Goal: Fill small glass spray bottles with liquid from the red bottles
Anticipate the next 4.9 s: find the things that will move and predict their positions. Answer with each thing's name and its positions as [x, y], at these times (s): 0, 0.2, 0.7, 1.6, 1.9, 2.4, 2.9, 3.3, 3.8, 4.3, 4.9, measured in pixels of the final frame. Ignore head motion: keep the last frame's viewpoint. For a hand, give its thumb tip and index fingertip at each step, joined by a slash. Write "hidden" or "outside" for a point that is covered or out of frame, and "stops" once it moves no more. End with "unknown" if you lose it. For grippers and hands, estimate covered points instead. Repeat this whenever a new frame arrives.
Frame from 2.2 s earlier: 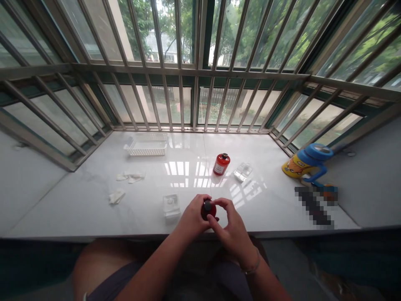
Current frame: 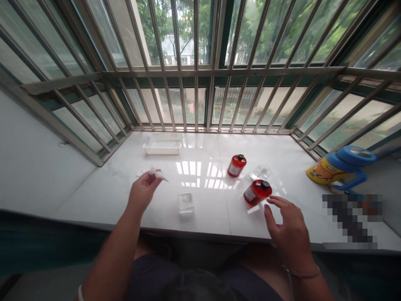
red bottle with white label: [257, 192] [257, 192] [257, 192] [257, 192] [257, 192] [257, 192] [257, 192] [257, 192] [257, 189] [280, 192] [279, 178]
square clear glass bottle: [185, 203] [185, 203] [186, 202] [210, 214] [209, 215] [210, 215] [208, 215] [211, 213] [224, 199] [238, 192] [238, 192]
white spray pump top: [157, 174] [175, 189] [187, 198] [211, 209] [211, 208] [212, 209] [212, 208] [212, 207] [226, 195] [240, 187] [240, 187]
black screw cap: [241, 157] [241, 157] [241, 157] [241, 157] [241, 157] [241, 157] [241, 157] [241, 157] [241, 157] [241, 157] [231, 157]
left hand: [161, 177]/[159, 172] [178, 193]/[177, 187] [188, 208]/[186, 190] [210, 221]/[211, 203] [214, 221]/[211, 203] [210, 220]/[212, 203] [210, 220]/[212, 203] [210, 217]/[212, 202] [229, 205]/[225, 189] [235, 182]/[228, 169] [233, 168]/[227, 154]
right hand: [266, 208]/[267, 200] [261, 209]/[260, 202] [239, 218]/[236, 212] [210, 219]/[219, 202] [210, 224]/[222, 203] [213, 219]/[221, 201] [215, 218]/[220, 201] [213, 211]/[218, 210] [248, 197]/[247, 187] [276, 195]/[280, 183] [273, 181]/[278, 169]

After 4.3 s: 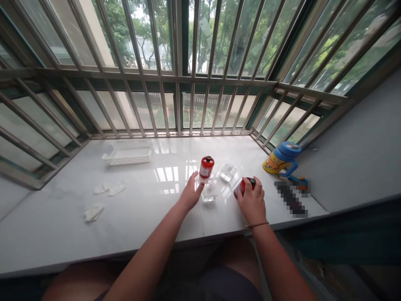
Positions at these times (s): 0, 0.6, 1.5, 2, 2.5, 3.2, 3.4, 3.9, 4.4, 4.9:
red bottle with white label: [244, 187] [243, 174] [196, 166] [210, 164] stops
red bottle with white label: [206, 168] [199, 167] [138, 183] stops
square clear glass bottle: [209, 193] [209, 193] [209, 193] [209, 193] [217, 192] [226, 171] [226, 168] [223, 172] stops
square clear glass bottle: [227, 173] [227, 173] [227, 173] [227, 173] [227, 173] [184, 179] [183, 196] [183, 214] [184, 219] [183, 219]
white spray pump top: [211, 189] [211, 189] [211, 189] [211, 189] [219, 188] [228, 167] stops
white spray pump top: [230, 169] [230, 169] [230, 169] [230, 169] [230, 169] [184, 174] [184, 191] [184, 207] [185, 211] [185, 213]
black screw cap: [208, 160] [200, 160] [134, 176] [134, 172] stops
left hand: [205, 184]/[199, 172] [204, 171]/[197, 158] [145, 184]/[130, 173] [192, 197]/[190, 192] [200, 190]/[200, 177] [189, 184]/[187, 172] [187, 202]/[187, 188] [189, 221]/[186, 208] [186, 227]/[186, 214] [190, 228]/[182, 214]
right hand: [241, 190]/[243, 179] [238, 178]/[241, 167] [198, 171]/[192, 162] [213, 168]/[207, 157] [221, 199]/[229, 184] [220, 172]/[229, 165] [221, 169]/[230, 161] [191, 216]/[196, 201] [181, 218]/[188, 203] [200, 215]/[202, 205]

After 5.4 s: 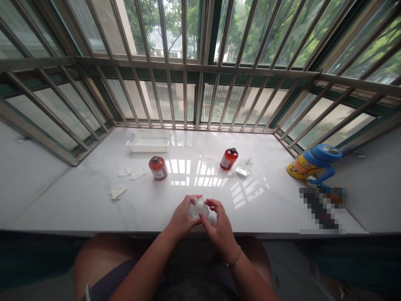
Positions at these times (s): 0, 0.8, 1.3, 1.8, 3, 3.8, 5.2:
red bottle with white label: [158, 168] [158, 168] [158, 168] [158, 168] [158, 168] [158, 168] [178, 186]
square clear glass bottle: [199, 210] [198, 211] [197, 210] [197, 210] [197, 207] [197, 207] [212, 200]
white spray pump top: [200, 203] [201, 204] [202, 204] [206, 204] [183, 209] hidden [139, 173]
black screw cap: [155, 160] [155, 160] [155, 160] [155, 160] [155, 160] [155, 160] [176, 182]
left hand: [202, 218]/[198, 203] [202, 216]/[200, 199] [204, 217]/[202, 200] [205, 218]/[201, 199] [189, 216]/[195, 218] unknown
right hand: [204, 214]/[207, 201] [201, 210]/[204, 195] [204, 208]/[207, 199] [208, 209]/[214, 197] [193, 228]/[188, 220] [206, 234]/[198, 231] [208, 203]/[214, 186]

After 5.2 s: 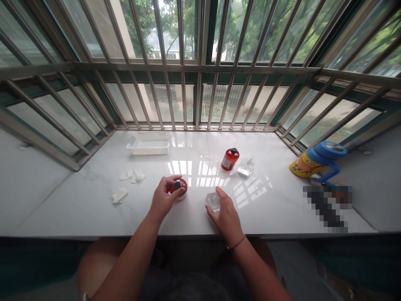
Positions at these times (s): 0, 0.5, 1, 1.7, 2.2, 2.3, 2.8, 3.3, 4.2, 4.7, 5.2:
red bottle with white label: [179, 189] [180, 189] [181, 188] [181, 189] [181, 189] [181, 189] [181, 189] [181, 189] [188, 199] [192, 201] [193, 206]
black screw cap: [177, 185] [178, 181] [179, 180] [180, 178] [172, 175] [165, 176] [147, 197] [152, 201] stops
left hand: [183, 188]/[176, 183] [185, 185]/[177, 177] [185, 184]/[176, 180] [181, 184]/[182, 178] [176, 180]/[173, 175] [167, 181]/[165, 176] [142, 200]/[148, 196] [164, 195]/[160, 186] [191, 205]/[187, 180] [200, 206]/[195, 191] [204, 220]/[194, 195]
right hand: [210, 205]/[216, 188] [210, 204]/[216, 188] [210, 204]/[215, 189] [210, 205]/[215, 189] [210, 205]/[215, 189] [210, 205]/[215, 189] [210, 204]/[215, 189] [210, 205]/[216, 189] [213, 207]/[221, 188] [212, 208]/[219, 192] [214, 212]/[220, 193]

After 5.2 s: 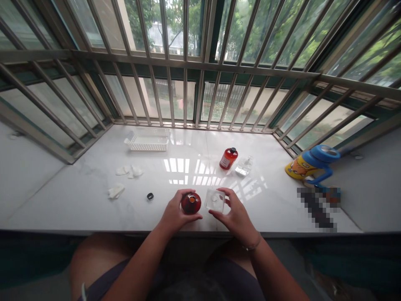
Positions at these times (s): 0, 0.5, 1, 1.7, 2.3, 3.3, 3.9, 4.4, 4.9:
left hand: [201, 217]/[192, 193] [196, 219]/[194, 197] [201, 219]/[199, 198] [201, 219]/[199, 198] [200, 218]/[198, 197] stops
right hand: [212, 210]/[218, 191] [211, 212]/[213, 191] [216, 211]/[212, 191] [218, 212]/[206, 192] [218, 209]/[203, 191] [220, 208]/[201, 190] [220, 207]/[201, 190] stops

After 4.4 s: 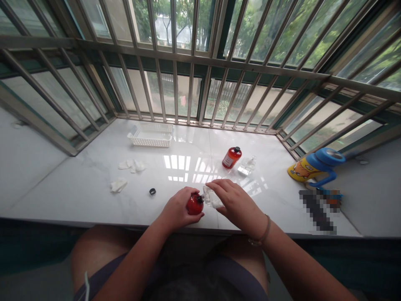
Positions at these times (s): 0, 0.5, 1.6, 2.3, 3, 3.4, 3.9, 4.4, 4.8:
right hand: [222, 203]/[206, 186] [221, 202]/[206, 186] [221, 198]/[205, 184] [220, 195]/[205, 183] [220, 194]/[204, 182] [220, 193]/[204, 182] [218, 192]/[203, 182] stops

